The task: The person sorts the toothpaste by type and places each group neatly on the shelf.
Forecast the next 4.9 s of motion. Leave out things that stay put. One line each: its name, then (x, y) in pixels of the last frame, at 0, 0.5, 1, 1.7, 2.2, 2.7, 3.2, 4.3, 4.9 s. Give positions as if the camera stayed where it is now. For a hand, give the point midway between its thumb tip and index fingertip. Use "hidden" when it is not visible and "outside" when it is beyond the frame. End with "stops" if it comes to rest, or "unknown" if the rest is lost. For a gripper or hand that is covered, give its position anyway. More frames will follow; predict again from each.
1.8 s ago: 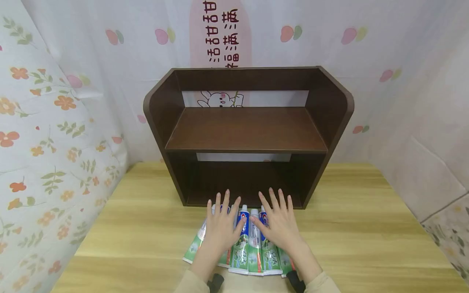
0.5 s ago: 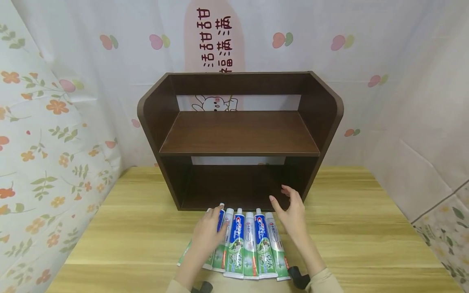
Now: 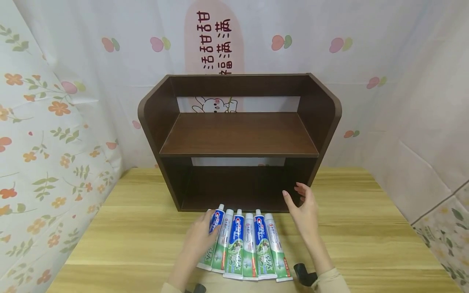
slim white and green toothpaste tube: (193, 241) (193, 241) (193, 241) (197, 242) (194, 243) (195, 244) (192, 244) (232, 215) (259, 199)
left hand: (219, 219) (207, 224) (202, 230) (203, 236) (201, 240) (198, 242) (194, 243) (233, 216) (260, 202)
right hand: (293, 189) (308, 187) (315, 185) (313, 175) (312, 176) stops

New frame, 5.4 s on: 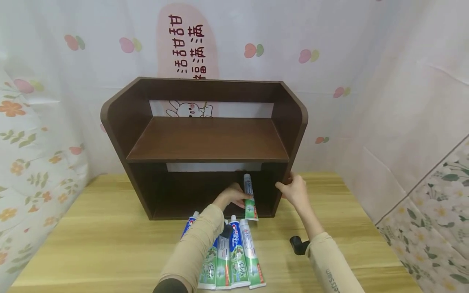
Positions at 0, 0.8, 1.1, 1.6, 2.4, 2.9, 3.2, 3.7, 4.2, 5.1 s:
blue and green Crest toothpaste tube: (186, 233) (186, 233) (186, 233) (186, 233) (186, 233) (186, 233) (186, 233) (183, 256) (182, 250) (199, 250)
left hand: (252, 198) (255, 194) (252, 194) (238, 198) (198, 210) (188, 231) (187, 243) (187, 246) (189, 240) (203, 232)

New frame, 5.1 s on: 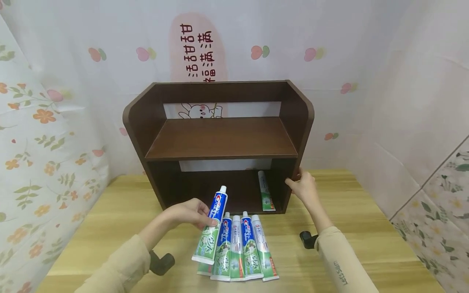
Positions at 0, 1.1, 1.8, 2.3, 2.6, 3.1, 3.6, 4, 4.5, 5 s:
blue and green Crest toothpaste tube: (213, 225) (234, 206) (251, 173) (260, 156) (263, 147) (270, 135) (277, 135) stops
left hand: (216, 225) (237, 202) (255, 171) (263, 154) (265, 141) (269, 128) (275, 128) (273, 126) (268, 139) (256, 149)

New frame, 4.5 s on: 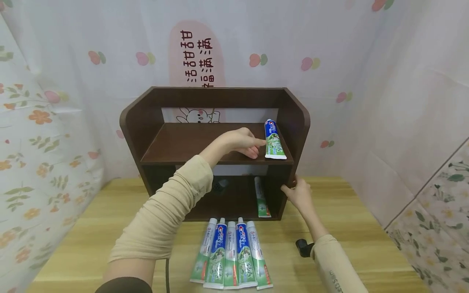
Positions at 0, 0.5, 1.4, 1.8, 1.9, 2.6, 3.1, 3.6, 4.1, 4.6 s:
slim white and green toothpaste tube: (205, 251) (205, 251) (205, 251) (205, 251) (205, 251) (205, 251) (206, 247) (206, 248) (206, 243) (216, 220)
left hand: (264, 144) (252, 154) (224, 204) (214, 221) (213, 224) (203, 237) (206, 244) (210, 248) (209, 243) (219, 218)

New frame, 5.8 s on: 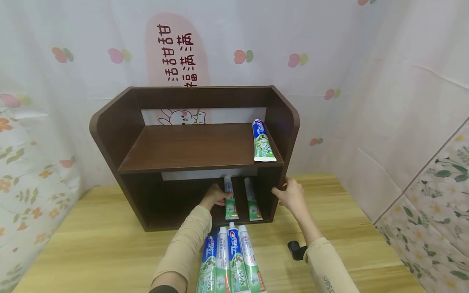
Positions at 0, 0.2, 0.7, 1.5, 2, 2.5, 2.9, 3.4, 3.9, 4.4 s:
blue and green Crest toothpaste tube: (208, 261) (208, 261) (208, 261) (208, 261) (208, 261) (208, 261) (209, 261) (208, 261) (205, 252) (204, 243)
left hand: (231, 194) (231, 196) (230, 198) (213, 223) (216, 255) (215, 260) (215, 263) (214, 262) (211, 253) (210, 243)

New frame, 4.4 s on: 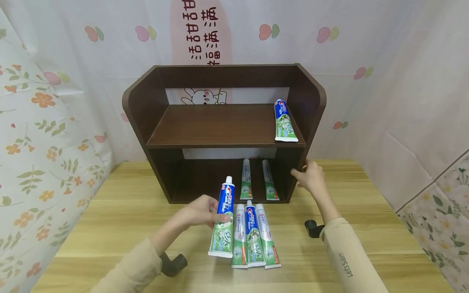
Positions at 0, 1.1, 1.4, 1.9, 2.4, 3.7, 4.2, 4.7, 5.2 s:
blue and green Crest toothpaste tube: (224, 218) (231, 177) (235, 153) (233, 127) (230, 121) stops
left hand: (229, 219) (236, 178) (238, 153) (234, 124) (229, 117) (220, 148) (234, 205) (239, 223) (245, 234)

